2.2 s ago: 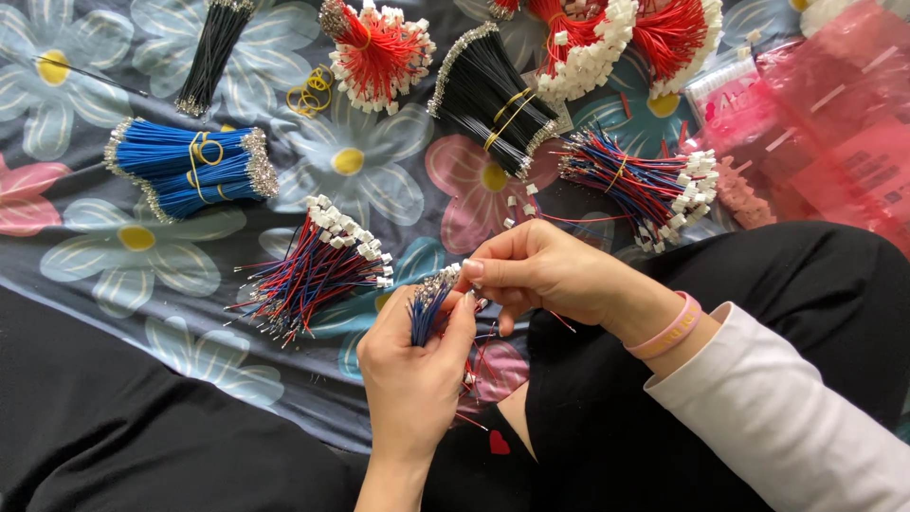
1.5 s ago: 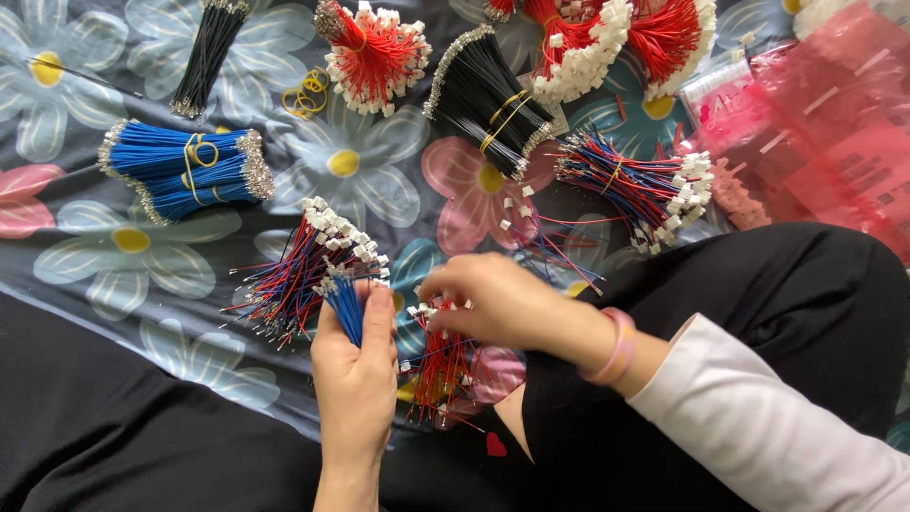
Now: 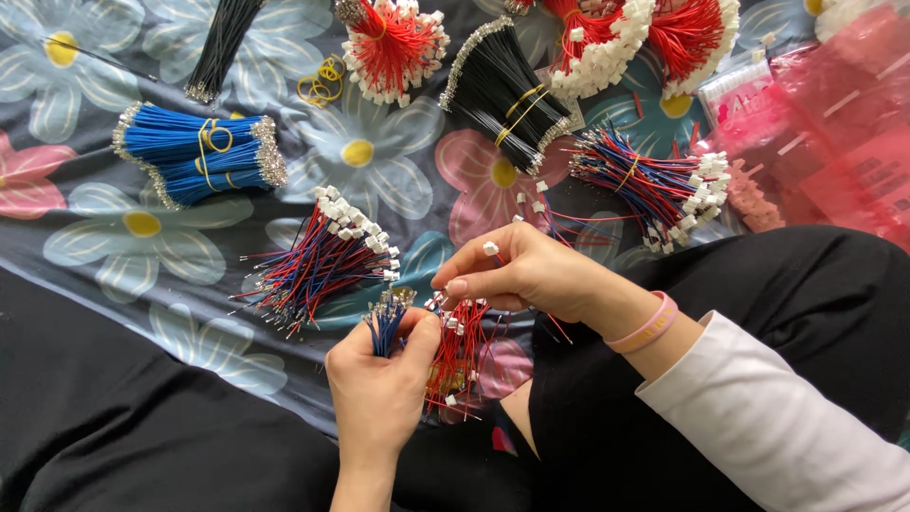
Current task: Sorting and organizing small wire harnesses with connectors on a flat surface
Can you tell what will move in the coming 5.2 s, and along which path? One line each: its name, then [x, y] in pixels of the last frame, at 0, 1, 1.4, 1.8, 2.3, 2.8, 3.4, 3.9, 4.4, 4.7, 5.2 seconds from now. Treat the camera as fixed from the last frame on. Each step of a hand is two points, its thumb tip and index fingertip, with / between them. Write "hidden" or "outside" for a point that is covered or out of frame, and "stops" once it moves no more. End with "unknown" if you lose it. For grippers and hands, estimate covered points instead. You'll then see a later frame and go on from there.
small bunch of blue wires with metal terminals: [384, 324] [390, 315] [398, 308] [409, 308] [403, 314] [510, 360] [410, 349] [401, 338] [408, 330] [429, 326] [417, 317]
small bunch of red and blue wire harnesses with white connectors: [509, 277] [506, 284] [503, 283] [509, 269] [513, 266] [557, 199] [472, 276] [507, 265] [523, 262] stops
left hand: [431, 319]/[433, 328] [429, 309]/[434, 320] [433, 303]/[439, 311] [434, 300]/[443, 320] [434, 291]/[441, 314] [501, 366]/[489, 360] [459, 343]/[462, 341] [447, 323]/[451, 331] [443, 311]/[444, 321] [451, 315]/[450, 329] [446, 308]/[448, 325]
right hand: [452, 290]/[436, 285] [444, 290]/[427, 290] [444, 285]/[432, 291] [459, 259]/[455, 273] [458, 266]/[441, 270] [534, 152]/[543, 164] [442, 275]/[458, 260] [461, 279]/[451, 279] [474, 280]/[459, 277] stops

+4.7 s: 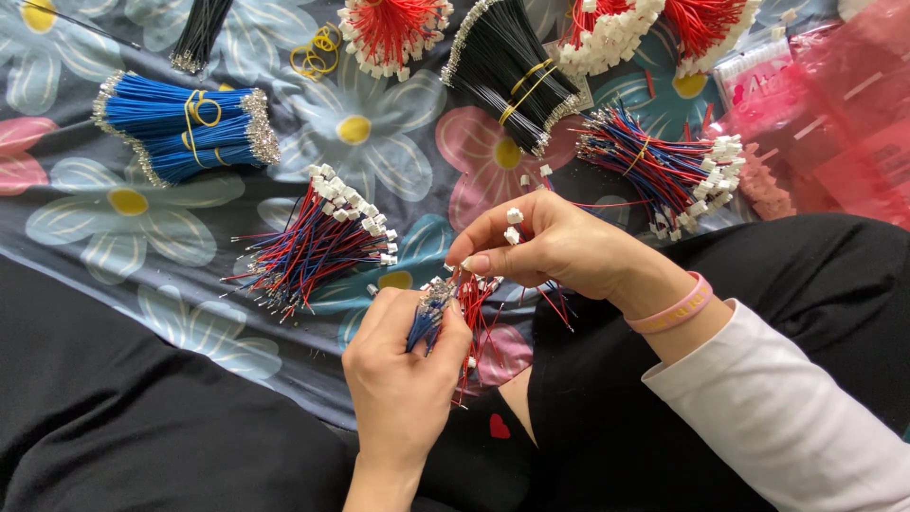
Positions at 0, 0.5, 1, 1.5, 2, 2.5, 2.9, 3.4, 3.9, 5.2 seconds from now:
small bunch of blue wires with metal terminals: [427, 317] [414, 308] [405, 301] [383, 286] [350, 296] [244, 315] [375, 310] [396, 304] [411, 308] [356, 335]
small bunch of red and blue wire harnesses with white connectors: [525, 250] [522, 250] [518, 262] [553, 216] [484, 277] [526, 218] [534, 251] [541, 257] [542, 260] [574, 217]
left hand: [450, 306]/[448, 321] [445, 299]/[446, 317] [437, 285]/[440, 297] [401, 295]/[386, 288] [414, 277]/[406, 277] [311, 281]/[329, 286] [429, 292]/[426, 289] [444, 291]/[448, 300] [451, 292]/[440, 332] [383, 335]/[363, 358]
right hand: [471, 268]/[452, 262] [468, 269]/[453, 264] [457, 278]/[443, 272] [512, 156]/[509, 178] [437, 280]/[430, 289] [469, 222]/[467, 211] [462, 263]/[441, 258] [470, 264]/[453, 263] [469, 264]/[452, 263] [509, 174]/[520, 176]

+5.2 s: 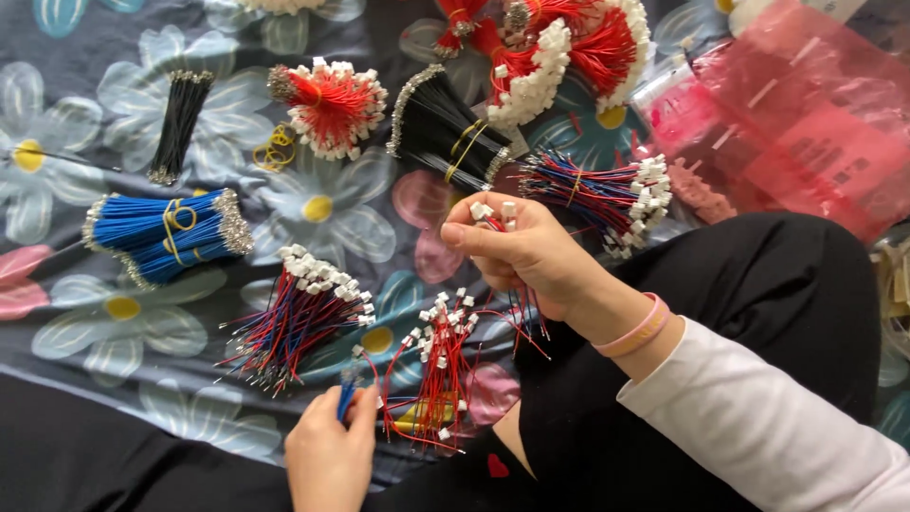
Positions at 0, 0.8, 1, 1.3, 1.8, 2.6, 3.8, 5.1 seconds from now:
small bunch of blue wires with metal terminals: [348, 394] [355, 385] [341, 395] [359, 392] [370, 381] [423, 388] [375, 372] [391, 363]
small bunch of red and blue wire harnesses with white connectors: [510, 260] [476, 317] [477, 315] [478, 316] [477, 320] [472, 302] [480, 302] [477, 310]
left hand: [373, 390]/[359, 415] [395, 370]/[401, 377] [401, 370]/[401, 370] [403, 366]/[407, 379] [404, 361]/[410, 370] [438, 390]/[428, 376] [418, 354]/[423, 357] [415, 349]/[407, 378]
right hand: [446, 234]/[459, 232] [414, 334]/[399, 340] [416, 325]/[399, 339] [420, 321]/[404, 340] [413, 327]/[399, 345] [439, 306]/[436, 308] [425, 319]/[410, 325] [423, 329]/[409, 334]

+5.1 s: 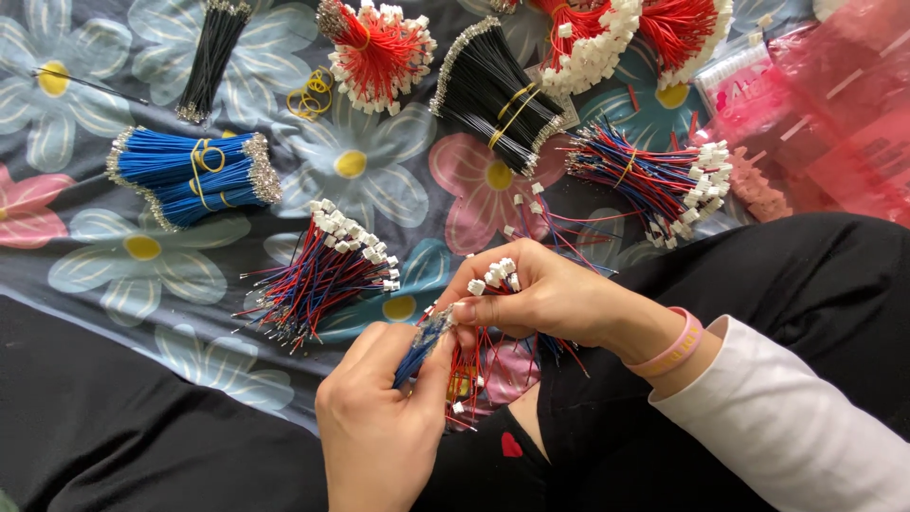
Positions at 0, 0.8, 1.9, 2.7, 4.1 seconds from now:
small bunch of blue wires with metal terminals: [419, 348] [373, 340] [347, 344] [363, 351] [346, 317]
small bunch of red and blue wire harnesses with white connectors: [515, 302] [504, 307] [457, 319] [502, 288] [499, 260]
left hand: [446, 337]/[434, 366] [432, 329]/[437, 335] [402, 334]/[402, 345] [403, 332]/[409, 358] [370, 304]/[405, 310]
right hand: [456, 317]/[439, 319] [438, 305]/[431, 314] [457, 308]/[445, 304] [437, 307]/[418, 311] [445, 249]/[442, 263]

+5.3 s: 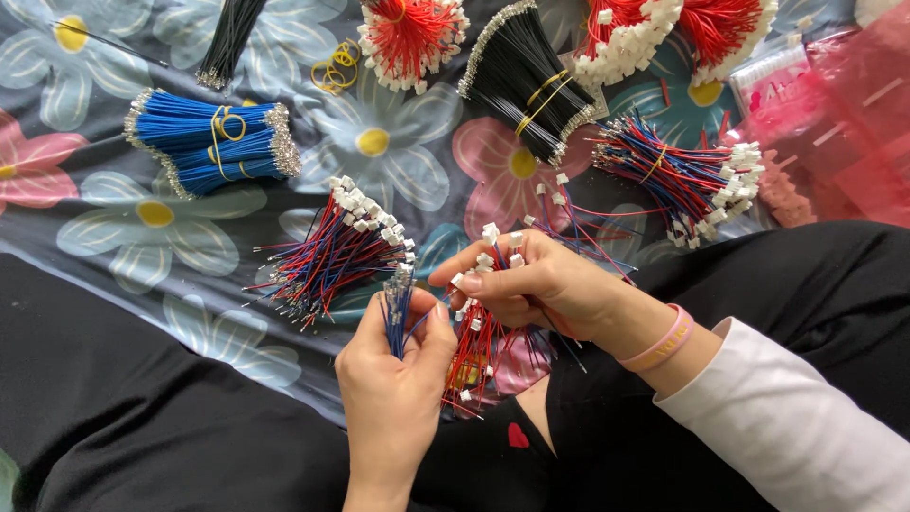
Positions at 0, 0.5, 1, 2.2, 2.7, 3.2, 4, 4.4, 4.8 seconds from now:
small bunch of blue wires with metal terminals: [397, 316] [415, 318] [375, 281] [419, 313] [437, 316] [446, 311] [406, 298] [402, 301] [415, 310]
small bunch of red and blue wire harnesses with white connectors: [512, 279] [510, 282] [548, 218] [525, 247] [546, 253] [538, 261] [495, 253] [495, 258] [533, 237]
left hand: [441, 310]/[437, 313] [440, 309]/[432, 304] [398, 280]/[425, 281] [471, 299]/[471, 301] [468, 296]/[462, 326] [472, 292]/[466, 307] [443, 287]/[446, 291] [453, 290]/[451, 293] [467, 295]/[466, 299]
right hand: [467, 287]/[439, 282] [468, 287]/[439, 282] [497, 213]/[481, 226] [497, 260]/[498, 250] [489, 264]/[473, 266] [477, 274]/[469, 272] [499, 252]/[479, 235] [513, 248]/[500, 241] [484, 246]/[510, 254]

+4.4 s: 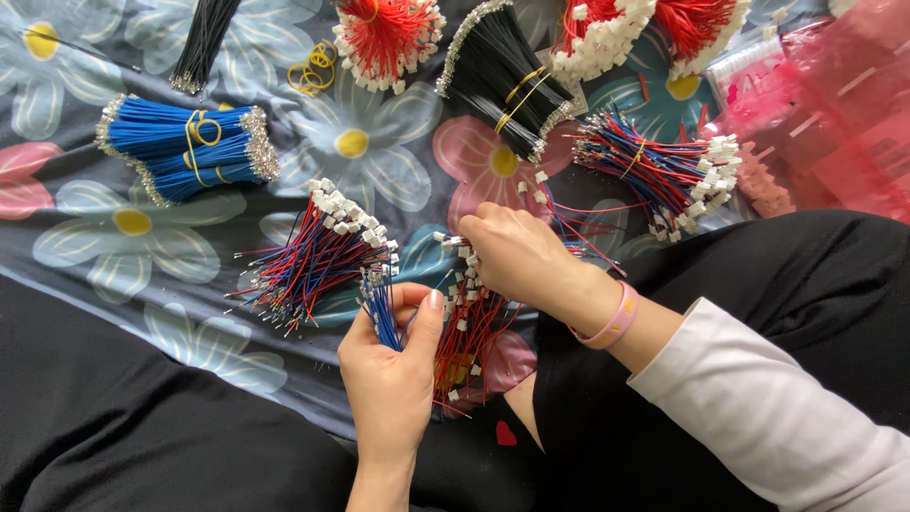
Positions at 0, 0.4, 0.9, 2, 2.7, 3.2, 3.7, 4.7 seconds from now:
small bunch of blue wires with metal terminals: [381, 311] [394, 321] [424, 321] [397, 316] [377, 323] [367, 337] [400, 345] [400, 324]
small bunch of red and blue wire harnesses with white connectors: [478, 263] [513, 243] [512, 268] [543, 220] [496, 271] [497, 269] [493, 272] [484, 260]
left hand: [433, 299]/[431, 302] [447, 304]/[445, 308] [452, 304]/[443, 332] [411, 324]/[398, 348] [416, 310]/[416, 324] [417, 313]/[418, 317] [420, 333]/[418, 324] [426, 302]/[427, 301]
right hand: [496, 252]/[483, 245] [463, 253]/[490, 260] [455, 254]/[486, 269] [538, 117]/[528, 186] [436, 283]/[450, 295] [439, 281]/[445, 293] [433, 279]/[453, 302] [434, 273]/[453, 297]

